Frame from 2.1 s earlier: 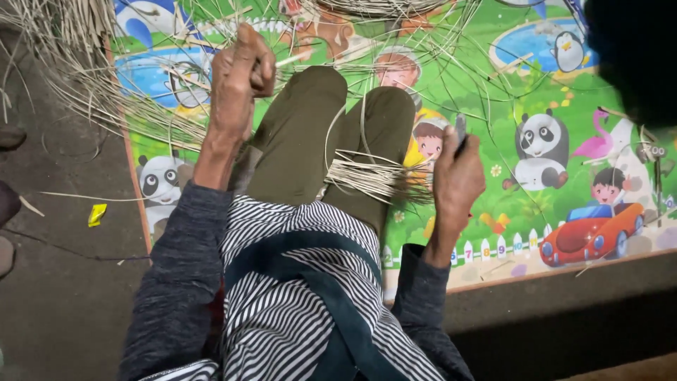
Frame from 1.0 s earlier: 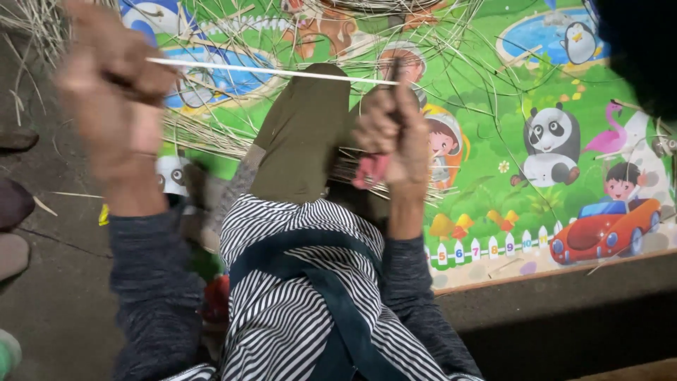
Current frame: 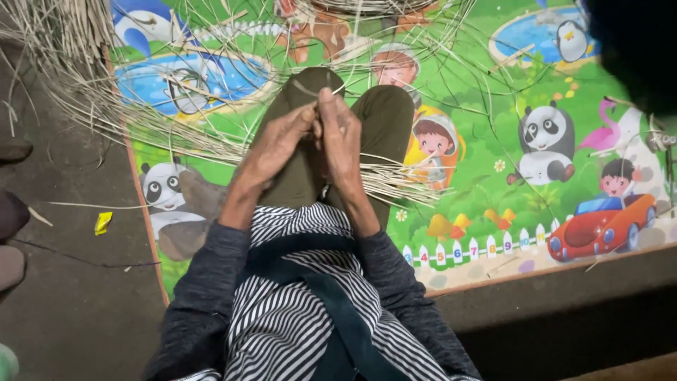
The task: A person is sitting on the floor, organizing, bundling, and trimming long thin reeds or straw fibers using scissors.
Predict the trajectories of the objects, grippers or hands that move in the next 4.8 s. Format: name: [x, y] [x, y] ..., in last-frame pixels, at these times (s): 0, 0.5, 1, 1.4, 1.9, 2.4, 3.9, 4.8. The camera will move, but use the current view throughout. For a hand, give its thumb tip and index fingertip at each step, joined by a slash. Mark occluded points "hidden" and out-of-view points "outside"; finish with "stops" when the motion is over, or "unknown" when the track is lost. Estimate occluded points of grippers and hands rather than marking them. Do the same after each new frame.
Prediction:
pink-handled knife: [322, 138] [250, 105] [280, 137] [305, 160] [396, 179] [358, 190] [410, 159] [325, 144]
long thin reed strip: [315, 97] [243, 94] [255, 90] [274, 90] [285, 86] [302, 67] [287, 97] [315, 117]
left hand: [309, 110]/[322, 101] [236, 97]/[242, 95] [238, 75]/[237, 91] [238, 60]/[235, 76] [121, 28]/[117, 38] [256, 54]/[260, 57] [110, 71]/[126, 74] [286, 93]/[306, 111]
right hand: [327, 88]/[317, 116] [246, 105]/[244, 124] [282, 109]/[273, 127] [311, 116]/[301, 135] [413, 134]/[399, 147] [366, 144]/[357, 155] [430, 111]/[424, 134] [325, 122]/[316, 146]

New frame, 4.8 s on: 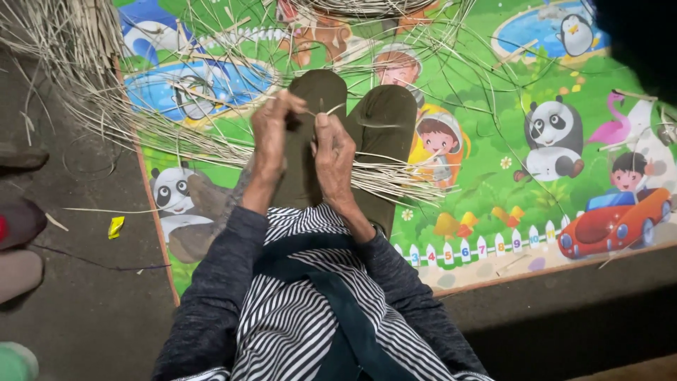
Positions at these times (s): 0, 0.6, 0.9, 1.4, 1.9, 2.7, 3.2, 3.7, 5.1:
pink-handled knife: [320, 138] [380, 179] [389, 167] [331, 159] [302, 150] [389, 136] [326, 158] [423, 101] [466, 178]
long thin reed strip: [311, 112] [282, 105] [317, 97] [314, 98] [274, 104] [277, 77] [310, 121] [352, 58] [381, 152]
left hand: [282, 91]/[303, 107] [153, 87]/[160, 89] [182, 96]/[182, 88] [298, 101]/[309, 102] [266, 117]/[271, 114] [115, 92]/[109, 97] [297, 126]/[297, 140] [297, 55]/[282, 70] [182, 140]/[165, 154]
right hand: [320, 116]/[312, 140] [397, 111]/[390, 142] [393, 131]/[384, 130] [327, 92]/[308, 130] [280, 92]/[278, 127] [415, 80]/[407, 105] [332, 97]/[304, 98] [434, 60]/[423, 54] [460, 156]/[454, 156]

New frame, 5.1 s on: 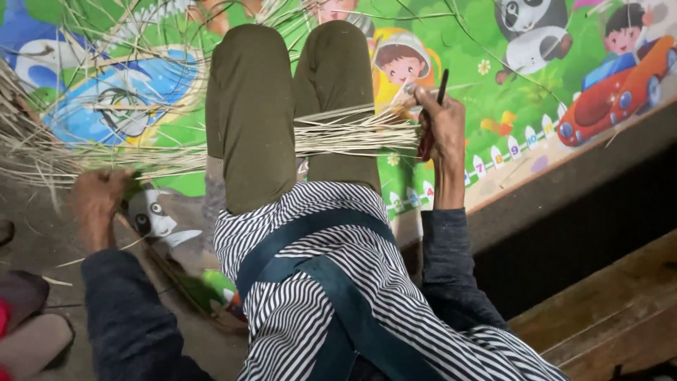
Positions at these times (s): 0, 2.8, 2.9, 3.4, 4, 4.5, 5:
pink-handled knife: [433, 116] [464, 129] [462, 130] [461, 132] [462, 128] [469, 132] [486, 108]
left hand: [127, 173]/[118, 193] [98, 176]/[99, 143] [210, 99]/[183, 71] [220, 50]/[193, 19] [220, 65]/[220, 60] [184, 57]/[152, 3] [208, 45]/[205, 41]
right hand: [419, 93]/[412, 94] [458, 113]/[465, 115] [458, 114]/[462, 118] [458, 108]/[462, 113] [458, 104]/[463, 112] [461, 103]/[470, 111] [473, 120]/[501, 81]

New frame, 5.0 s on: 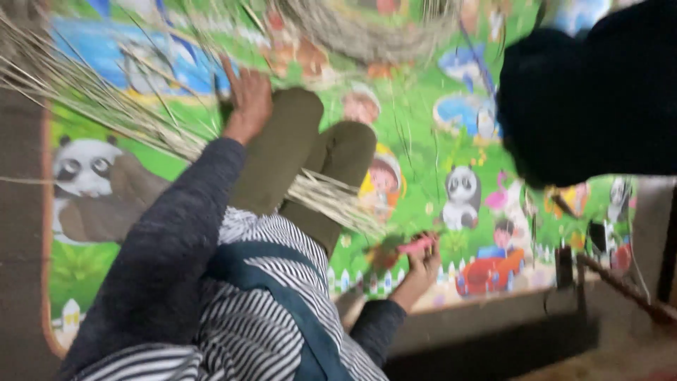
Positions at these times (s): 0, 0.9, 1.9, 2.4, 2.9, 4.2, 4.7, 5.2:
pink-handled knife: [420, 246] [341, 209] [325, 193] [337, 219] [423, 208] [480, 298] [513, 257] [512, 271]
long thin reed strip: hidden [340, 132] [334, 154] [309, 114] [327, 90] [372, 225] [412, 223] [438, 244]
left hand: [261, 89]/[260, 86] [324, 127]/[330, 130] [318, 141]/[315, 139] [240, 24]/[239, 28] outside [294, 84]/[293, 82] [302, 118]/[309, 119] [413, 251]/[421, 236]
right hand: [410, 249]/[433, 234] [359, 172]/[345, 178] [354, 165]/[328, 188] [363, 194]/[342, 220] [449, 189]/[429, 217] [479, 240]/[453, 256] [556, 248]/[526, 247] [552, 278]/[533, 266]

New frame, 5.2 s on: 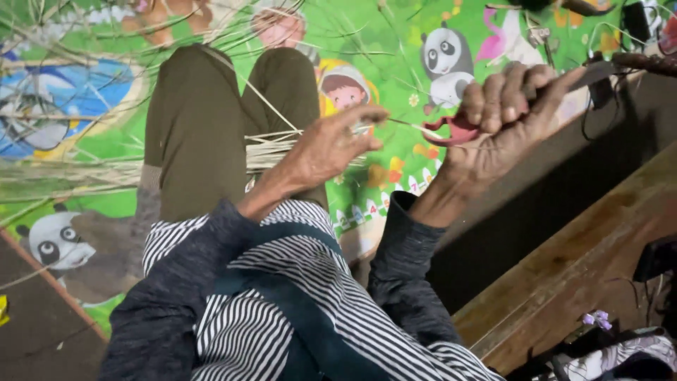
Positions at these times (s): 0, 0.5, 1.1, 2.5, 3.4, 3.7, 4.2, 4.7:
pink-handled knife: [508, 108] [531, 105] [429, 128] [384, 119] [370, 134] [350, 143] [322, 153] [292, 155]
long thin reed strip: [397, 121] [413, 132] [399, 97] [141, 139] [143, 151] [147, 153] [141, 155] [133, 154]
left hand: [374, 145]/[382, 117] [399, 134]/[392, 137] [387, 111]/[388, 106] [163, 169]/[181, 179] [160, 167]/[179, 175] [163, 167]/[183, 176] [158, 171]/[179, 178] [151, 172]/[172, 178]
right hand: [574, 87]/[538, 84] [572, 90]/[533, 94] [420, 120]/[417, 98] [376, 117]/[361, 102] [341, 146]/[345, 131] [325, 143]/[328, 134] [301, 158]/[297, 146] [275, 155]/[270, 142]

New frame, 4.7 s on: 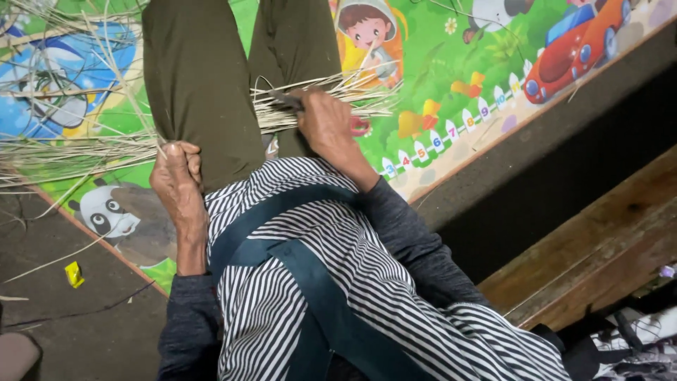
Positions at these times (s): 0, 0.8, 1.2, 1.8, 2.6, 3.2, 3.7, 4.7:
pink-handled knife: [320, 113] [337, 89] [330, 90] [309, 101] [297, 111] [292, 112] [291, 111] [298, 109]
right hand: [302, 114]/[296, 100] [322, 101]/[320, 85] [314, 97]/[313, 93] [295, 111]/[295, 107] [279, 119]/[285, 114] [278, 120]/[282, 114] [274, 118]/[278, 112] [272, 110]/[276, 92]

